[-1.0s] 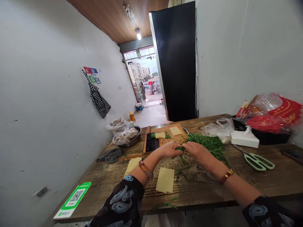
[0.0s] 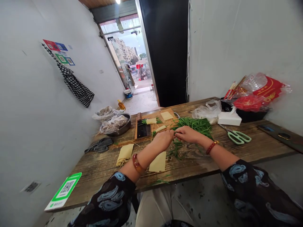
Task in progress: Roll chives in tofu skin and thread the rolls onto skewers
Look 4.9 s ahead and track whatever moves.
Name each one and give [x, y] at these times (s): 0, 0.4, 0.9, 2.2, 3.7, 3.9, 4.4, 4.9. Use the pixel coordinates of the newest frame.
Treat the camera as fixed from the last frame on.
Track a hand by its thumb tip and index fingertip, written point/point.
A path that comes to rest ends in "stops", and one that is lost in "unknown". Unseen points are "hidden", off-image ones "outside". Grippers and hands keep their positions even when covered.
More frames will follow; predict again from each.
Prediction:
small bunch of chives: [174, 133] [167, 135] [166, 139] [163, 151] [157, 168] [157, 168] [159, 167] [162, 168]
left hand: [174, 137]/[173, 136] [161, 137]/[160, 142] [163, 141]/[162, 146] [161, 153]/[165, 151] [155, 168]/[157, 172] stops
right hand: [175, 135]/[178, 141] [178, 142]/[176, 140] [171, 145]/[172, 146] [163, 151]/[167, 158] [159, 169]/[158, 168] [159, 168]/[159, 167] [159, 168]/[160, 169] [181, 152]/[181, 151]

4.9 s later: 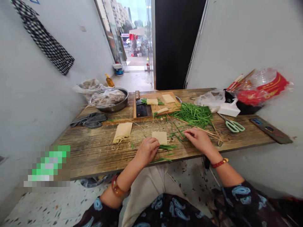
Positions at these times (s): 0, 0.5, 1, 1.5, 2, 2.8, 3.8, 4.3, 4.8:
a few chive leaves: hidden hidden hidden hidden [189, 115] [188, 115] [161, 141] [166, 142] [167, 145]
right hand: [185, 133]/[184, 133] [179, 139]/[176, 131] [184, 124]/[184, 127] [196, 119]/[195, 121] [187, 118]/[187, 118] [187, 117]/[187, 119] [162, 137]/[160, 141] [169, 142]/[168, 142] [171, 141]/[172, 144]

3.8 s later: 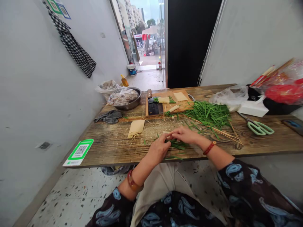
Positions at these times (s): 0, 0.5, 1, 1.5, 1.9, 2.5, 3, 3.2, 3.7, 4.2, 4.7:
a few chive leaves: [172, 139] [177, 141] [178, 144] hidden hidden hidden hidden hidden hidden hidden hidden
left hand: [169, 146]/[171, 148] [171, 146]/[173, 146] [172, 147]/[172, 147] [168, 147]/[173, 140] [169, 147]/[171, 141] [170, 141]/[171, 138] [170, 146]/[170, 149] [171, 151]/[172, 150] [168, 145]/[169, 148] [171, 147]/[169, 148] [169, 145]/[170, 144]
right hand: [173, 135]/[171, 139] [180, 141]/[179, 140] [182, 140]/[183, 143] [170, 137]/[166, 133] [171, 145]/[166, 133] [173, 144]/[171, 146] [173, 144]/[171, 146] [174, 145]/[171, 148] [175, 152]/[170, 146] [172, 144]/[171, 147] [172, 143]/[173, 147]

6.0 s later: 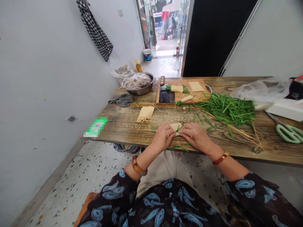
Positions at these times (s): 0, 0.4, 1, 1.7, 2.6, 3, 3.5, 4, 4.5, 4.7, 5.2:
left hand: [176, 133]/[177, 135] [175, 134]/[177, 136] [175, 133]/[176, 136] [175, 132]/[175, 134] [176, 133]/[175, 136] [175, 133]/[175, 135] [175, 131]/[174, 134] [175, 132]/[174, 134] [176, 131]/[174, 132] [176, 131]/[174, 132] [176, 128]/[174, 130]
right hand: [181, 134]/[180, 135] [180, 134]/[178, 133] [179, 132]/[178, 133] [180, 131]/[178, 132] [179, 135]/[180, 134] [179, 133]/[179, 133] [179, 131]/[179, 132] [180, 130]/[179, 129] stops

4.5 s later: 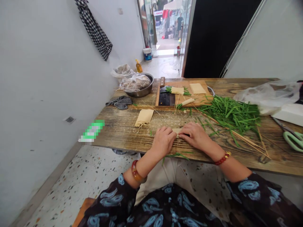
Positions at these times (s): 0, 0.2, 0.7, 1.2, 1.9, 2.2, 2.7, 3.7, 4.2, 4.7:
tofu skin sheet: [177, 132] [177, 132] [177, 132] [176, 131] [176, 131] [176, 130] [176, 128] [176, 128] [184, 115] [184, 116]
left hand: [176, 137]/[174, 138] [177, 138]/[174, 138] [176, 134]/[174, 136] [176, 134]/[173, 136] [176, 132]/[174, 134] [176, 131]/[174, 133] [176, 131]/[174, 132] [178, 130]/[176, 128] [182, 117]/[183, 118] [185, 119]/[184, 117]
right hand: [179, 136]/[180, 137] [179, 135]/[180, 136] [180, 135]/[180, 135] [179, 133]/[179, 132] [178, 130]/[180, 132] [178, 130]/[180, 131] [178, 128]/[177, 128] [179, 128]/[178, 127] [191, 115]/[186, 114] [186, 117]/[185, 114]

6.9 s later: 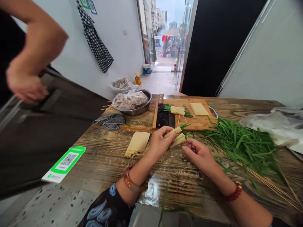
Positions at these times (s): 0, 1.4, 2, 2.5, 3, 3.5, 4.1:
tofu skin sheet: [173, 132] [172, 132] [172, 132] [173, 132] [174, 133] [176, 135] [183, 138]
small bunch of chives: [184, 127] [182, 126] [182, 126] [183, 127] [185, 127] [187, 129] [192, 134]
skewer with tofu chive rolls: [178, 140] [178, 143] [179, 143] [179, 143] [181, 143] [182, 143] [186, 142]
left hand: [176, 135]/[175, 133] [175, 135]/[175, 133] [175, 134]/[175, 133] [174, 135]/[175, 133] [174, 136]/[177, 134] [176, 138]/[178, 136] [180, 143]/[184, 142]
right hand: [183, 147]/[180, 144] [184, 146]/[178, 146] [184, 146]/[178, 147] [184, 146]/[180, 150] [187, 146]/[184, 152] [187, 148]/[185, 155] [187, 146]/[184, 152]

